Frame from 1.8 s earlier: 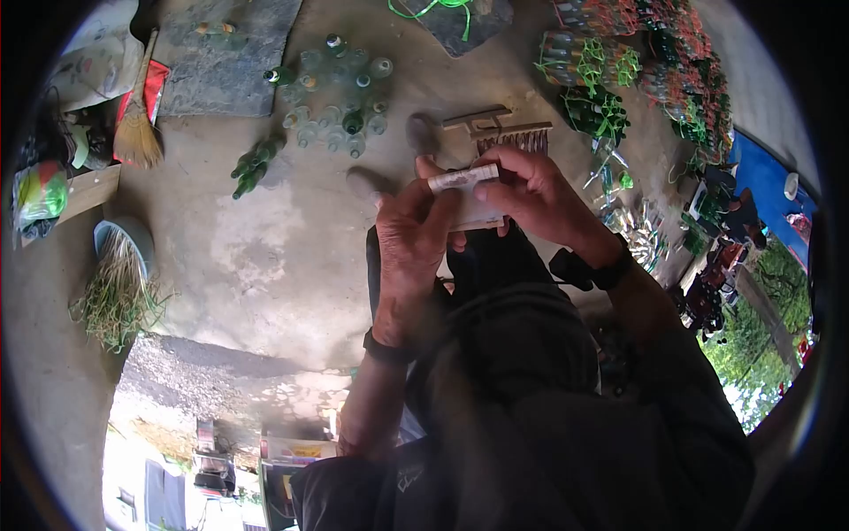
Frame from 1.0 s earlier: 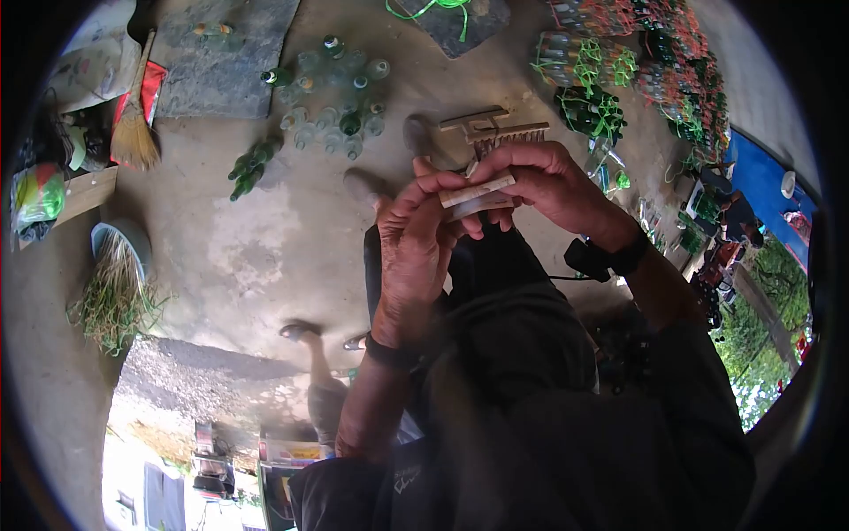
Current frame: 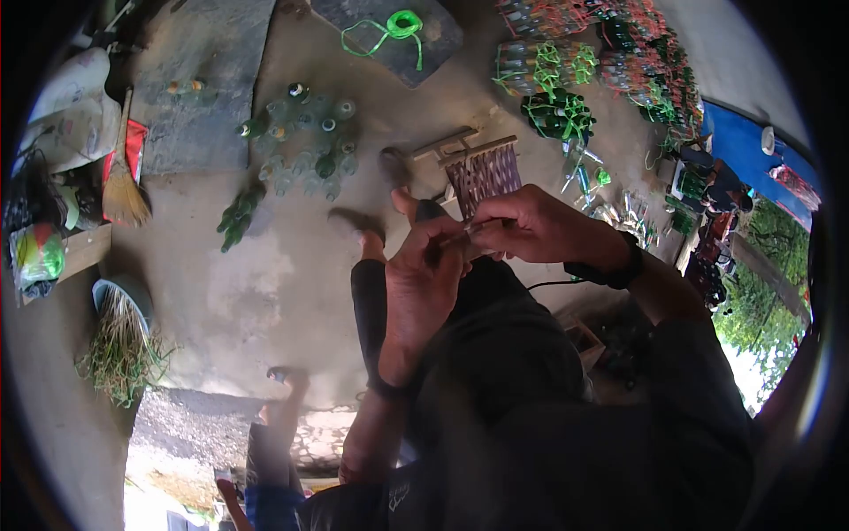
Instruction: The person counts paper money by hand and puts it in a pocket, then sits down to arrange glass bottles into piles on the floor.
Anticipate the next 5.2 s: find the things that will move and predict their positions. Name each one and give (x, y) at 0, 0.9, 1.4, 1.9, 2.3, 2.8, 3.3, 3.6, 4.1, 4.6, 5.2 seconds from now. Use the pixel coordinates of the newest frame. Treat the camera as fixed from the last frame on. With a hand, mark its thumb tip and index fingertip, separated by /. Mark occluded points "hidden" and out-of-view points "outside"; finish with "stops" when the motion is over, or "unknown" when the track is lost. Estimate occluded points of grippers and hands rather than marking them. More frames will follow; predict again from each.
folded paper banknotes: (470, 235) (479, 316) (458, 341) (516, 282) (578, 223) (582, 240) (586, 255) (586, 251) (596, 266) (603, 276) (599, 250)
left hand: (457, 245)/(458, 224) (459, 300)/(465, 301) (441, 326)/(447, 322) (502, 268)/(503, 266) (561, 220)/(564, 217) (572, 234)/(574, 229) (570, 244)/(567, 247) (570, 237)/(565, 242) (584, 231)/(582, 250) (559, 240)/(559, 242) (591, 290)/(592, 280)
right hand: (482, 238)/(482, 238) (478, 304)/(479, 311) (460, 331)/(462, 336) (519, 270)/(518, 278) (592, 210)/(586, 222) (584, 246)/(583, 265) (598, 262)/(594, 281) (613, 260)/(603, 252) (587, 264)/(583, 232) (615, 287)/(610, 286) (603, 253)/(588, 255)

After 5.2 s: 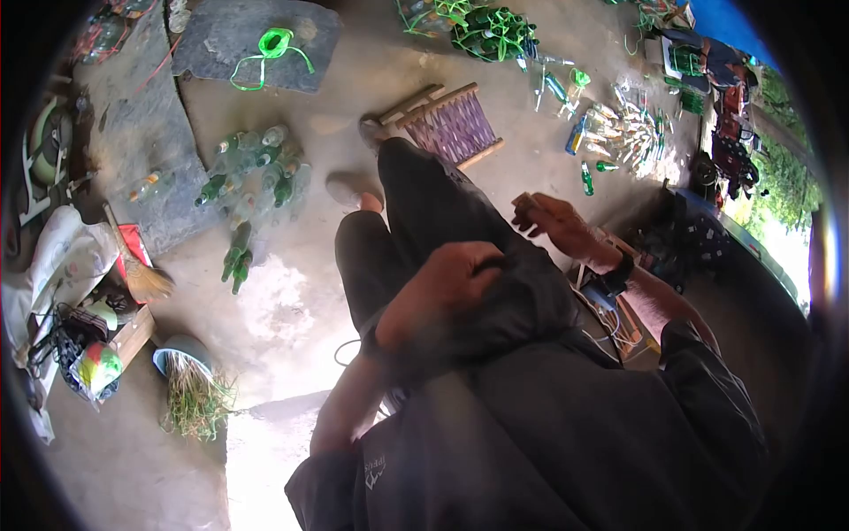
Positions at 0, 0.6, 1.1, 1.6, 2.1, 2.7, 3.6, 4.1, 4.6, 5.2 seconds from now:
folded paper banknotes: (523, 203) (564, 279) hidden hidden hidden hidden hidden hidden hidden hidden
left hand: (493, 270)/(498, 255) (531, 352)/(542, 341) (553, 307)/(545, 306) (564, 289)/(580, 279) (549, 278)/(552, 264) (539, 267)/(542, 252) (533, 258)/(533, 248) (527, 262)/(527, 255) (503, 250)/(512, 232) (480, 221)/(486, 205)
right hand: (526, 206)/(513, 211) (572, 279)/(571, 294) (579, 285)/(586, 302) (591, 284)/(587, 290) (574, 277)/(569, 280) (555, 269)/(547, 259) (524, 225)/(523, 207) (497, 230)/(502, 214) (500, 215)/(514, 194) (511, 196)/(515, 186)

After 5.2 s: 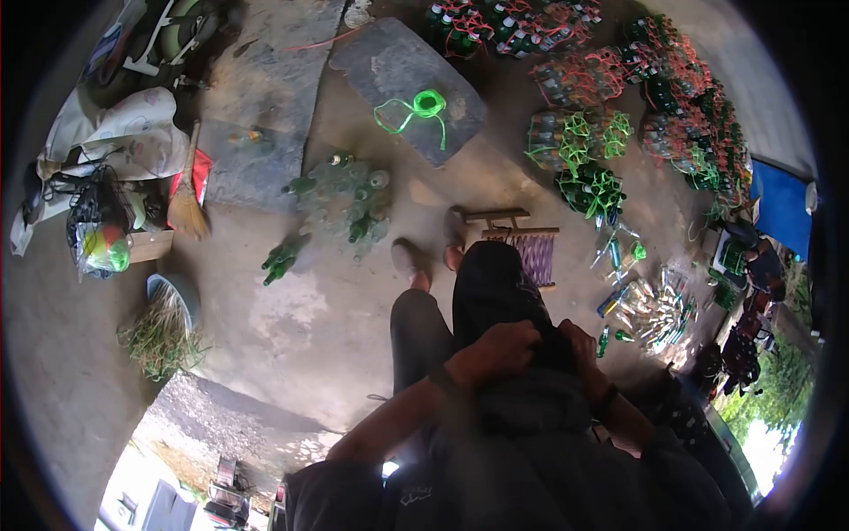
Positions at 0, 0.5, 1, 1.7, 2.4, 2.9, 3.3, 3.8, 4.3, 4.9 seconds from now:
left hand: (528, 352)/(537, 342) (504, 331)/(510, 321) (421, 331)/(425, 322) (396, 342)/(399, 333) (399, 309)/(402, 303) (412, 284)/(414, 279) (425, 295)/(424, 294) (424, 294)/(420, 290) (458, 249)/(440, 233) (452, 237)/(442, 218)
right hand: (553, 341)/(560, 335) (570, 329)/(578, 325) (550, 332)/(563, 328) (543, 361)/(547, 343) (581, 333)/(572, 314) (638, 306)/(628, 295) (639, 251)/(634, 247) (616, 238)/(610, 226) (560, 217)/(557, 214) (466, 173)/(464, 167)

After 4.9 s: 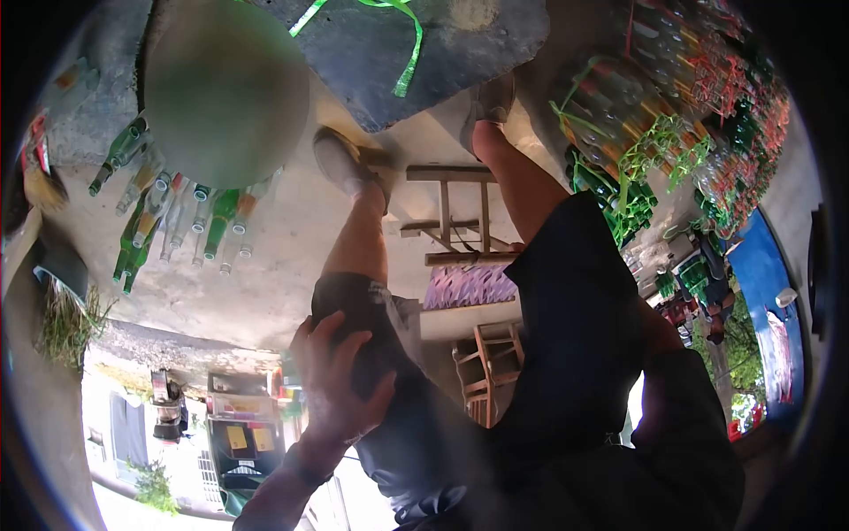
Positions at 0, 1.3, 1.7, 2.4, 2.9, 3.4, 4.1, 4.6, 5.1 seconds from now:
wooden folding stool with purple woven seat: (462, 250) (463, 251) (458, 245) (474, 294) stops
left hand: (382, 375)/(365, 336) (356, 339)/(334, 296) (346, 302)/(314, 259) (393, 327)/(364, 325) (398, 347)/(354, 353) (348, 357)/(342, 360) (429, 373)/(419, 374) (301, 323)/(304, 315) (253, 242)/(235, 239)
right hand: (437, 106)/(436, 94) (437, 103)/(432, 90) (459, 109)/(453, 98) (628, 200)/(627, 190) (621, 307)/(651, 301) (634, 299)/(638, 302) (571, 333)/(577, 330) (609, 333)/(609, 336) (599, 322)/(600, 322)

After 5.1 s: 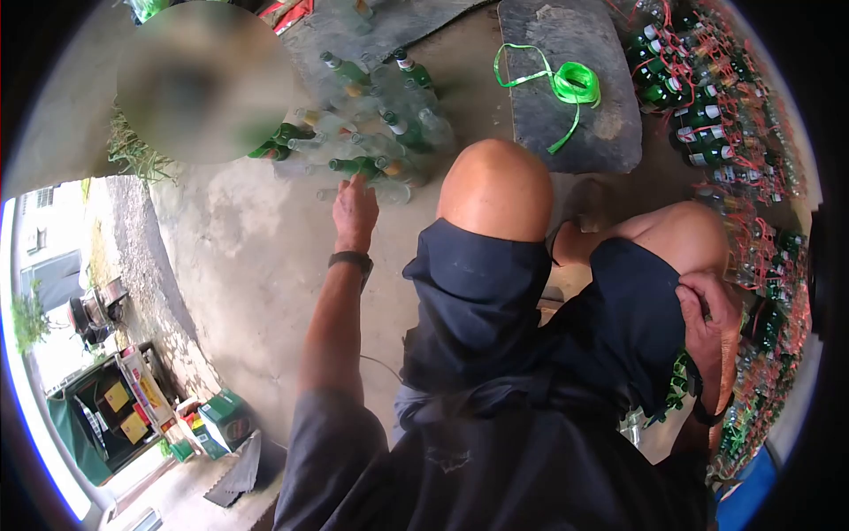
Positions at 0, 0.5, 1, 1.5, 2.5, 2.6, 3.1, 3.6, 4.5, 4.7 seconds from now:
clear glass bottle: (382, 194) (381, 199) (391, 184) (520, 6) (568, 20) stops
left hand: (372, 190)/(364, 175) (371, 200)/(362, 191) (340, 173)/(333, 160) outside outside outside outside (500, 27)/(494, 14) (394, 164)/(395, 166) (401, 161)/(393, 161)

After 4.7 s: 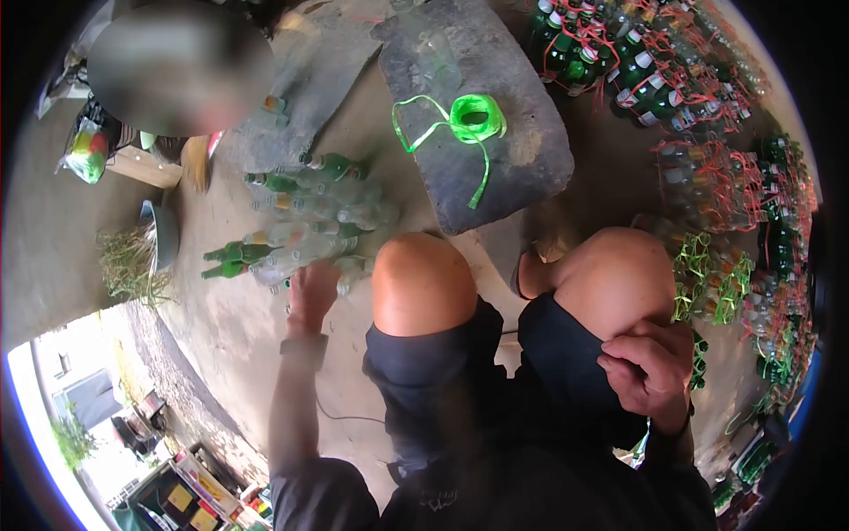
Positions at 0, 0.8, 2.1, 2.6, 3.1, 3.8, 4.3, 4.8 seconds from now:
clear glass bottle with gold neck label: (345, 269) (409, 77) (476, 39) stops
left hand: (336, 270)/(331, 271) (355, 38)/(355, 22) (479, 6)/outside outside (402, 20)/outside (384, 338)/(362, 291) (366, 378)/(342, 342) (374, 316)/(345, 267)
right hand: (608, 349)/(616, 343) (611, 362)/(627, 359) (636, 358)/(647, 347) (655, 357)/(663, 351) (631, 361)/(649, 359) (636, 363)/(644, 365) (633, 357)/(635, 350) (622, 313)/(628, 284)

